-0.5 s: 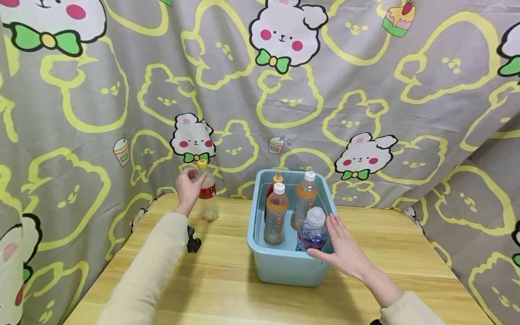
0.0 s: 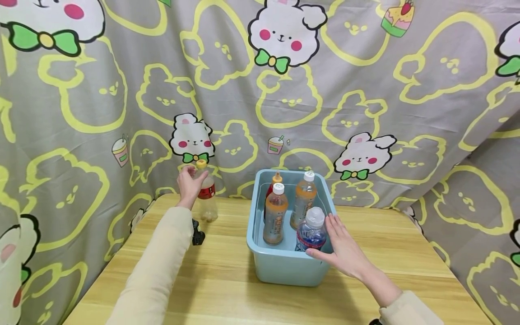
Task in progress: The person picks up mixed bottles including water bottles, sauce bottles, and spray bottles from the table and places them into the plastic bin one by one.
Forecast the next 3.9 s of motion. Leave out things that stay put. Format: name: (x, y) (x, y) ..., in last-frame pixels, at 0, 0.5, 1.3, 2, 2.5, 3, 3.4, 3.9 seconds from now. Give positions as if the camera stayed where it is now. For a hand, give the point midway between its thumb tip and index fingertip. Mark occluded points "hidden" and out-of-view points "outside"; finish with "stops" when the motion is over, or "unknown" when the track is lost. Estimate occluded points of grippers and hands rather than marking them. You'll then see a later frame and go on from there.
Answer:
clear cola bottle with red label and yellow cap: (207, 191) (207, 191) (209, 191) (213, 193) (217, 194) (218, 195) (220, 189) (230, 183)
left hand: (200, 169) (202, 169) (204, 164) (210, 164) (215, 163) (213, 159) (215, 150) (228, 137)

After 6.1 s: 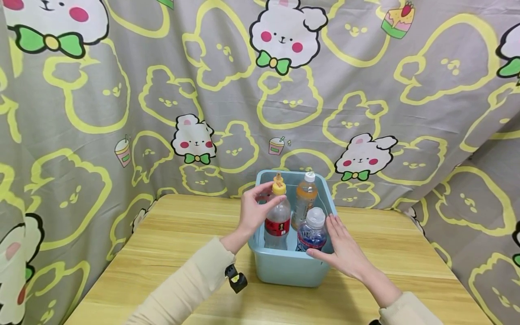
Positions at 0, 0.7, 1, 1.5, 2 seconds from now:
left hand: (281, 190) (281, 202) stops

